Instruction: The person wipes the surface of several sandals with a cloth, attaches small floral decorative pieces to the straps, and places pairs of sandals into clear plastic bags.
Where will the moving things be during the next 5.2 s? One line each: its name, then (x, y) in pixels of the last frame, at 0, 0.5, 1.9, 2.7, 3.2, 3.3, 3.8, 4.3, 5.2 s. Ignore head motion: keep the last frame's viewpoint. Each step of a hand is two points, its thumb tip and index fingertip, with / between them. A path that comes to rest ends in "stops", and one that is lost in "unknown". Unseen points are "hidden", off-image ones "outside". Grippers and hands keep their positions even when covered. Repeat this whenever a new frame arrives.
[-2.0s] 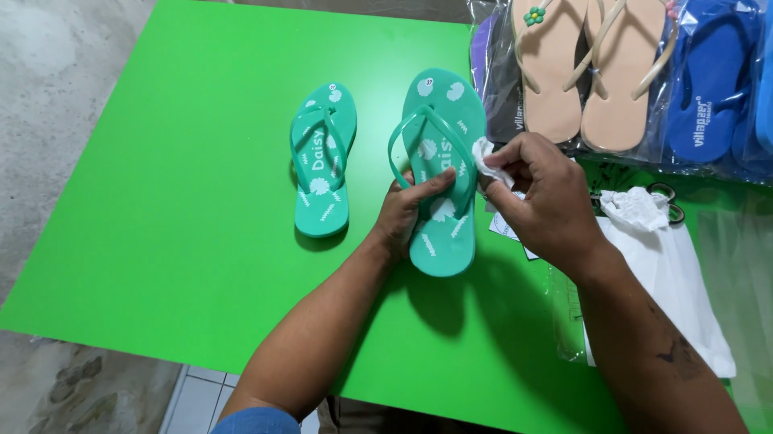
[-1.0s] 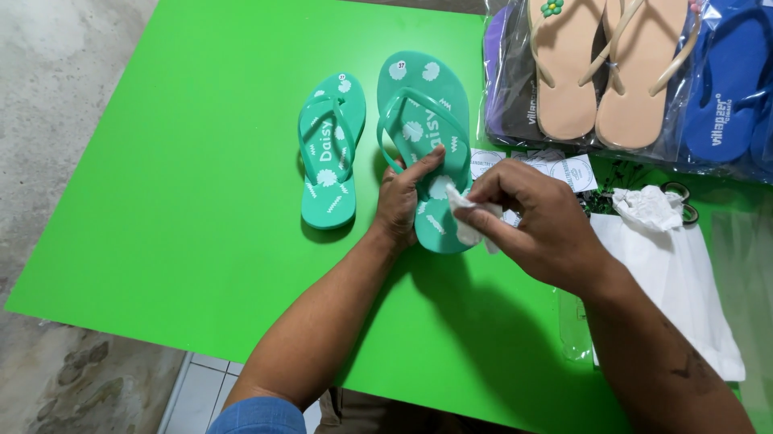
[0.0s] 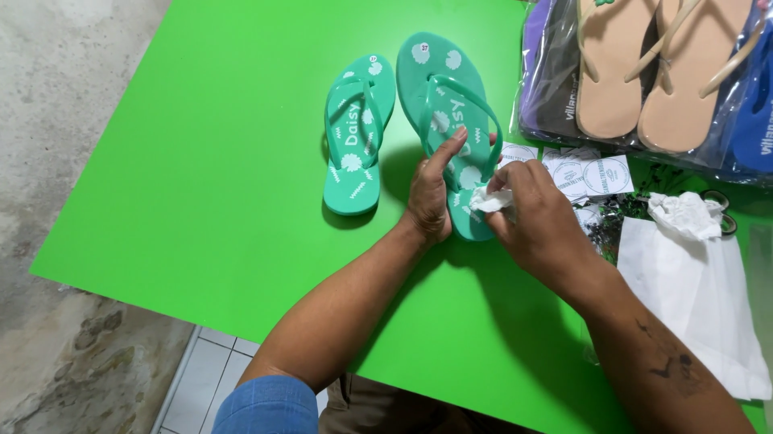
green Daisy flip-flop (right foot): (453, 135) (461, 136) (521, 145) (504, 139) (554, 191) (550, 191) (535, 171) (538, 205) (531, 194)
crumpled white wiping cloth: (490, 201) (498, 216) (587, 141) (512, 227) (677, 100) (670, 98) (531, 198) (670, 111) (619, 136)
left hand: (467, 129)/(486, 134) (476, 128)/(489, 142) (519, 155)/(513, 108) (503, 145)/(497, 107) (546, 182)/(561, 144) (543, 178)/(557, 141) (516, 167)/(530, 133) (550, 226)/(570, 182) (523, 201)/(532, 196)
right hand: (489, 207)/(495, 185) (494, 222)/(496, 205) (591, 147)/(587, 131) (520, 230)/(506, 214) (693, 106)/(684, 83) (684, 117)/(679, 84) (546, 203)/(535, 176) (696, 117)/(687, 95) (617, 130)/(635, 135)

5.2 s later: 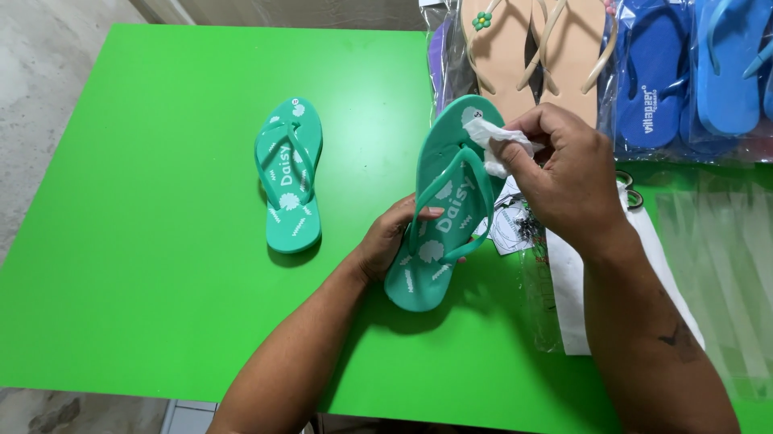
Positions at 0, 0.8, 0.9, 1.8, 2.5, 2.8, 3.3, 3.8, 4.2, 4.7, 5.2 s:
green Daisy flip-flop (right foot): (452, 203) (435, 205) (435, 201) (398, 177) (363, 184) (368, 172) stops
green Daisy flip-flop (left foot): (290, 175) (290, 175) (290, 175) (290, 175) (290, 175) (279, 171) (251, 148) (449, 196) (433, 207) (454, 230) (445, 225)
crumpled white wiping cloth: (498, 142) (485, 149) (480, 158) (409, 263) (461, 279) (447, 275) (440, 255) (480, 262) (473, 265) (541, 173) (492, 169)
left hand: (439, 211)/(451, 204) (433, 208)/(444, 200) (430, 205)/(447, 196) (380, 167)/(399, 164) (357, 149)/(309, 118) (319, 146)/(261, 118) (292, 149)/(196, 124) (444, 184)/(395, 141) (438, 181)/(432, 174) (469, 196)/(456, 198) (453, 191)/(444, 193)
right hand: (494, 138)/(510, 139) (481, 163)/(482, 148) (478, 170)/(478, 157) (415, 270)/(413, 262) (463, 293)/(457, 274) (446, 295)/(443, 263) (452, 263)/(441, 252) (451, 265)/(455, 267) (450, 267)/(443, 276) (532, 174)/(521, 169) (491, 132)/(482, 192)

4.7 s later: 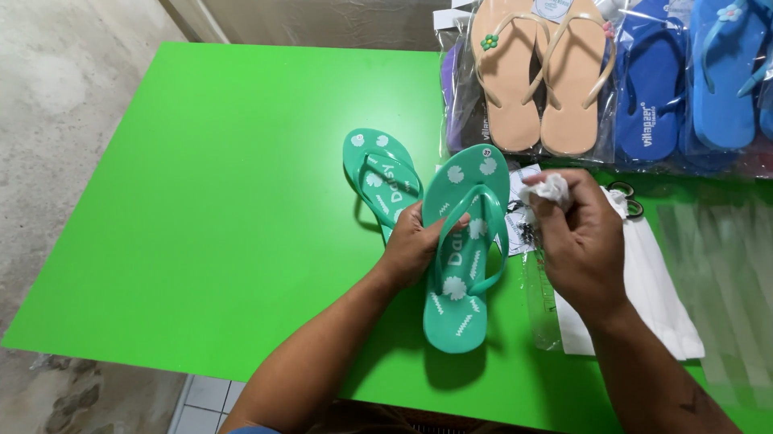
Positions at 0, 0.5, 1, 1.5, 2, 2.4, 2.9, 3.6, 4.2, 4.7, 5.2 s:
green Daisy flip-flop (left foot): (463, 246) (454, 241) (443, 232) (430, 224) (425, 210) (450, 230) (453, 239) (429, 215) (443, 231) (465, 254) (463, 257)
crumpled white wiping cloth: (546, 193) (500, 189) (480, 202) (468, 197) (465, 201) (515, 174) (474, 180) (416, 236) (477, 168) (496, 196) (487, 184)
left hand: (476, 213)/(464, 214) (461, 208)/(452, 210) (442, 193)/(433, 199) (429, 180)/(416, 189) (406, 176)/(428, 177) (424, 184)/(469, 212) (434, 192)/(472, 214) (383, 181)/(402, 174) (444, 207)/(463, 199) (493, 254)/(487, 230) (491, 251)/(490, 227)
right hand: (537, 194)/(527, 189) (498, 153)/(490, 210) (472, 168)/(475, 222) (452, 191)/(463, 220) (456, 194)/(466, 230) (497, 169)/(508, 169) (476, 180)/(476, 170) (428, 245)/(419, 232) (496, 175)/(485, 161) (495, 193)/(502, 185) (481, 207)/(480, 173)

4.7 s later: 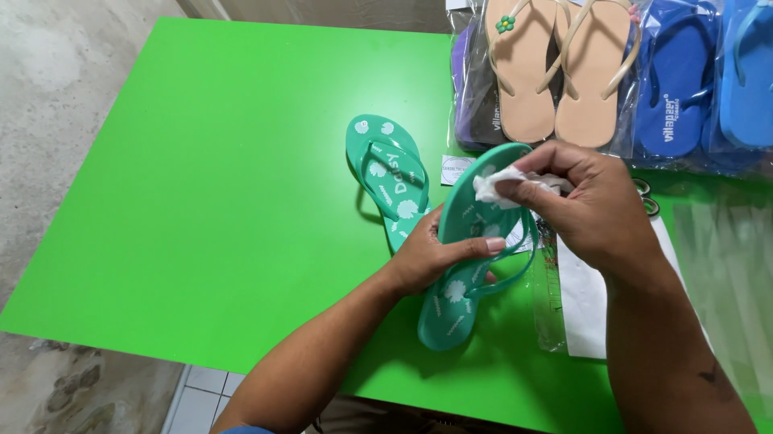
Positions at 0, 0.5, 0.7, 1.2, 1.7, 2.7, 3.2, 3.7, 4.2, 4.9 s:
green Daisy flip-flop (left foot): (469, 244) (467, 247) (466, 252) (467, 256) (477, 257) (462, 241) (466, 228) (468, 238) (449, 216) (449, 215)
crumpled white wiping cloth: (504, 184) (495, 172) (495, 180) (496, 187) (550, 153) (544, 206) (496, 222) (524, 168) (478, 195) (479, 199)
left hand: (498, 245)/(492, 220) (496, 242)/(495, 217) (500, 252)/(500, 225) (503, 267)/(498, 231) (510, 273)/(504, 234) (477, 233)/(487, 211) (489, 258)/(487, 215) (483, 258)/(492, 219) (465, 232)/(465, 193) (465, 232)/(464, 195)
right hand: (503, 181)/(511, 173) (488, 195)/(488, 160) (496, 190)/(492, 171) (491, 206)/(486, 188) (539, 169)/(538, 156) (537, 220)/(528, 215) (483, 238)/(482, 229) (520, 176)/(517, 165) (474, 206)/(477, 194) (475, 212)/(478, 200)

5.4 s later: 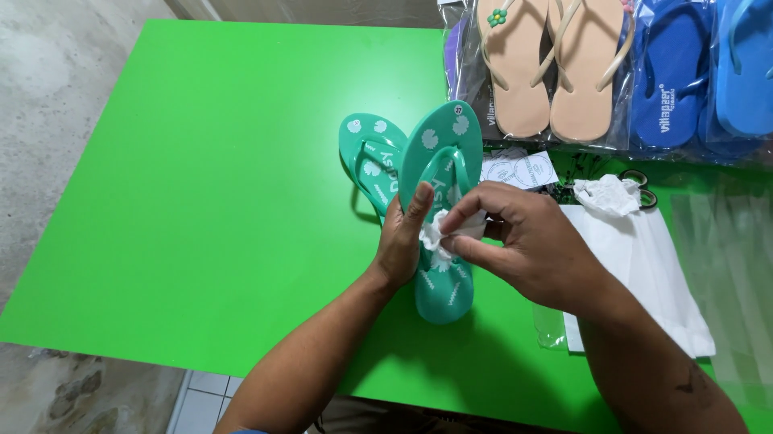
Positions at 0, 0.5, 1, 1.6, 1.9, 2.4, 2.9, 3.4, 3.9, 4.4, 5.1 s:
green Daisy flip-flop (left foot): (442, 210) (436, 205) (389, 184) (389, 183) (409, 191) (415, 169) (486, 222) (486, 229) (482, 221) (488, 224) (518, 239)
crumpled white wiping cloth: (444, 235) (453, 207) (429, 250) (448, 250) (453, 244) (469, 234) (552, 128) (508, 179) (485, 209) (482, 210) (594, 135)
left hand: (424, 186)/(440, 164) (430, 192)/(435, 163) (339, 166)/(393, 155) (353, 165)/(393, 151) (387, 163)/(431, 164) (404, 176)/(449, 157) (503, 261)/(501, 238) (510, 270)/(518, 239) (503, 258)/(502, 227) (508, 255)/(499, 228) (529, 294)/(528, 208)
right hand: (446, 243)/(447, 232) (447, 210)/(448, 195) (426, 266)/(421, 254) (446, 264)/(444, 251) (446, 251)/(442, 243) (469, 226)/(458, 217) (545, 137)/(553, 116) (490, 199)/(494, 178) (485, 235)/(482, 221) (469, 215)/(469, 202) (601, 123)/(600, 114)

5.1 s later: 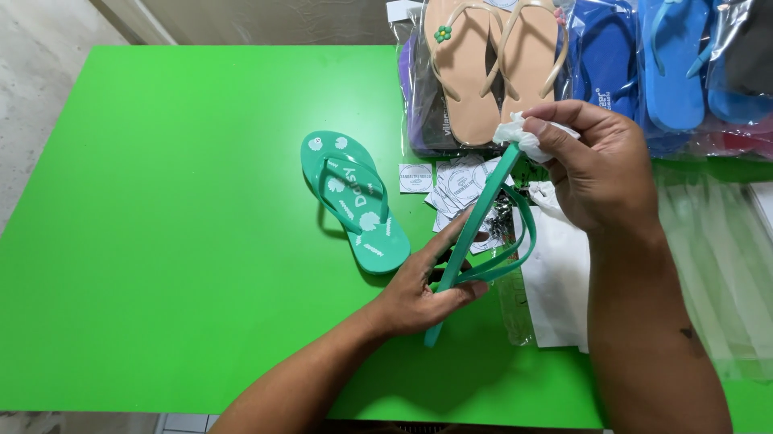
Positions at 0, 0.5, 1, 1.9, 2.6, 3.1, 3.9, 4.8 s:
green Daisy flip-flop (left foot): (469, 236) (441, 205) (376, 176) (410, 184) (355, 174) (319, 178) (301, 171) (280, 210)
crumpled white wiping cloth: (527, 135) (498, 158) (444, 186) (423, 195) (386, 253) (418, 219) (456, 202) (498, 221)
left hand: (483, 286)/(475, 206) (438, 232)/(449, 215) (376, 184)/(407, 174) (391, 189)/(382, 157) (382, 190)/(356, 153) (310, 180)/(343, 163) (312, 170)/(313, 155) (256, 199)/(222, 191)
right hand: (531, 124)/(530, 116) (479, 147)/(472, 137) (451, 177)/(446, 171) (410, 205)/(415, 185) (378, 259)/(378, 253) (412, 226)/(411, 215) (456, 208)/(453, 196) (503, 213)/(504, 209)

